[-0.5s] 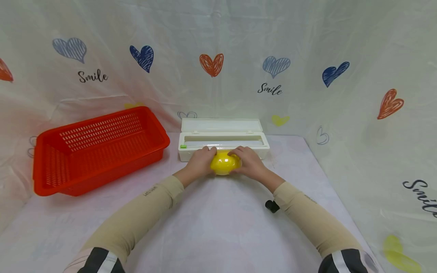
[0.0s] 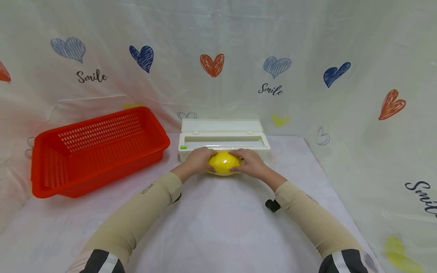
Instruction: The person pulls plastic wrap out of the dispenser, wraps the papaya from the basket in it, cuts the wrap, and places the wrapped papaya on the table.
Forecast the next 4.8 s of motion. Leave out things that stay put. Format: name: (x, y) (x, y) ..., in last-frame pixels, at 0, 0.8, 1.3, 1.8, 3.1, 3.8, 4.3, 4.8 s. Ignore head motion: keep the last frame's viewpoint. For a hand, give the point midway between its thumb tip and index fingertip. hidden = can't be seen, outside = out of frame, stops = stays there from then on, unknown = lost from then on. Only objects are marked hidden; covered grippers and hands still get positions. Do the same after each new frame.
left hand: (214, 163) (207, 160) (187, 150) stops
right hand: (227, 162) (228, 165) (227, 166) (224, 160) (181, 148) (180, 148) (181, 148) (186, 148)

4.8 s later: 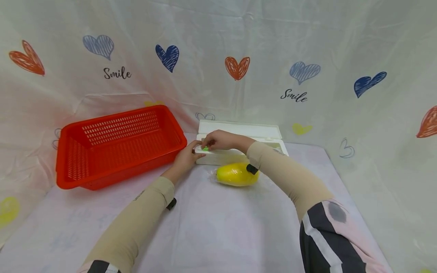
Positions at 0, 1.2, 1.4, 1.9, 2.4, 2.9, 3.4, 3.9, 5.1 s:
clear plastic wrap sheet: (234, 168) (234, 168) (234, 168) (234, 168) (234, 168) (234, 168) (244, 170) stops
green slide cutter: (206, 149) (244, 151) (247, 151) (269, 152) (287, 154) stops
right hand: (203, 150) (240, 153) (244, 153) (268, 155) (285, 154) (263, 153) (239, 164) stops

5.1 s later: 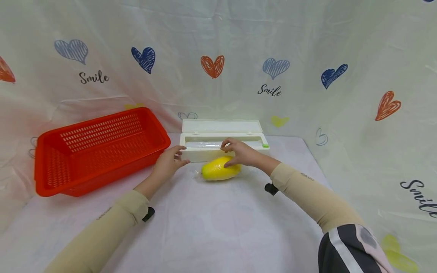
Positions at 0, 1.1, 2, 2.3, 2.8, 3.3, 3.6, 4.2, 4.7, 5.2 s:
left hand: (186, 156) (206, 157) (215, 171) (214, 172) (218, 166) (220, 166) stops
right hand: (220, 161) (220, 160) (222, 162) (222, 162) (225, 160) (225, 158) (226, 157) (232, 164) (233, 169) (233, 173)

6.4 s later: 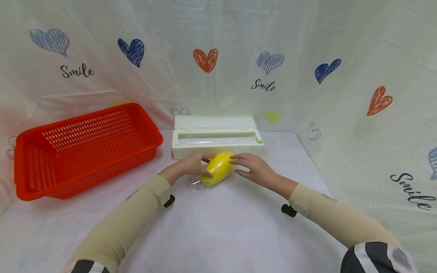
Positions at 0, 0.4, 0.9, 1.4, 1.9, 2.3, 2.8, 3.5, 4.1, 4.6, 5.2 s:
yellow papaya: (218, 168) (218, 174) (218, 175) (219, 175) (220, 180) (222, 183) (222, 182) (216, 177) stops
clear plastic wrap sheet: (218, 169) (218, 175) (218, 175) (220, 176) (222, 181) (226, 187) (225, 188) (217, 187) (218, 184) stops
left hand: (213, 167) (212, 173) (211, 174) (211, 174) (212, 178) (209, 173) (211, 174) (215, 175) (217, 170) stops
right hand: (230, 169) (233, 160) (235, 169) (239, 173) (230, 172) (229, 181) (227, 182) (224, 181) (228, 210) (219, 207) (223, 203)

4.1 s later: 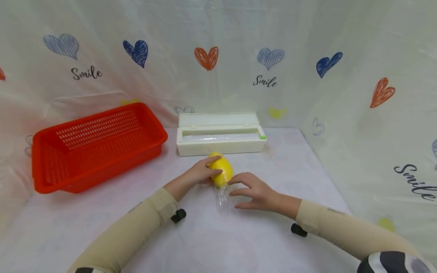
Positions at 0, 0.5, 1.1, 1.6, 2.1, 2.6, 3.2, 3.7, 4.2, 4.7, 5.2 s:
left hand: (219, 165) (219, 164) (221, 165) (217, 170) (221, 184) stops
right hand: (230, 203) (221, 201) (225, 197) (227, 187) (229, 179) (232, 178) (232, 178) (233, 181) (229, 181) (225, 181) (226, 179)

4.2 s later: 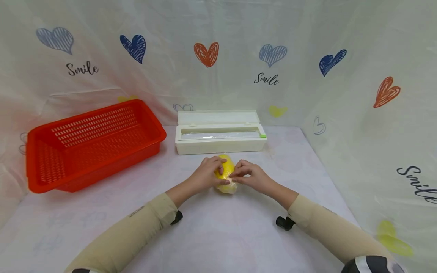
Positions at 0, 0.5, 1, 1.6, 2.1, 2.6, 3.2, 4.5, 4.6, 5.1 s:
yellow papaya: (225, 174) (223, 174) (223, 174) (221, 174) (220, 174) (221, 175) (229, 180) (214, 175) stops
clear plastic wrap sheet: (227, 180) (224, 180) (223, 180) (221, 179) (220, 179) (220, 180) (231, 180) (215, 181) stops
left hand: (223, 181) (222, 183) (222, 180) (218, 179) (218, 178) (218, 177) (217, 175) (214, 167) (214, 167) (213, 163)
right hand: (229, 181) (225, 181) (226, 179) (222, 181) (223, 178) (225, 176) (232, 167) (220, 170) (220, 175) (219, 192)

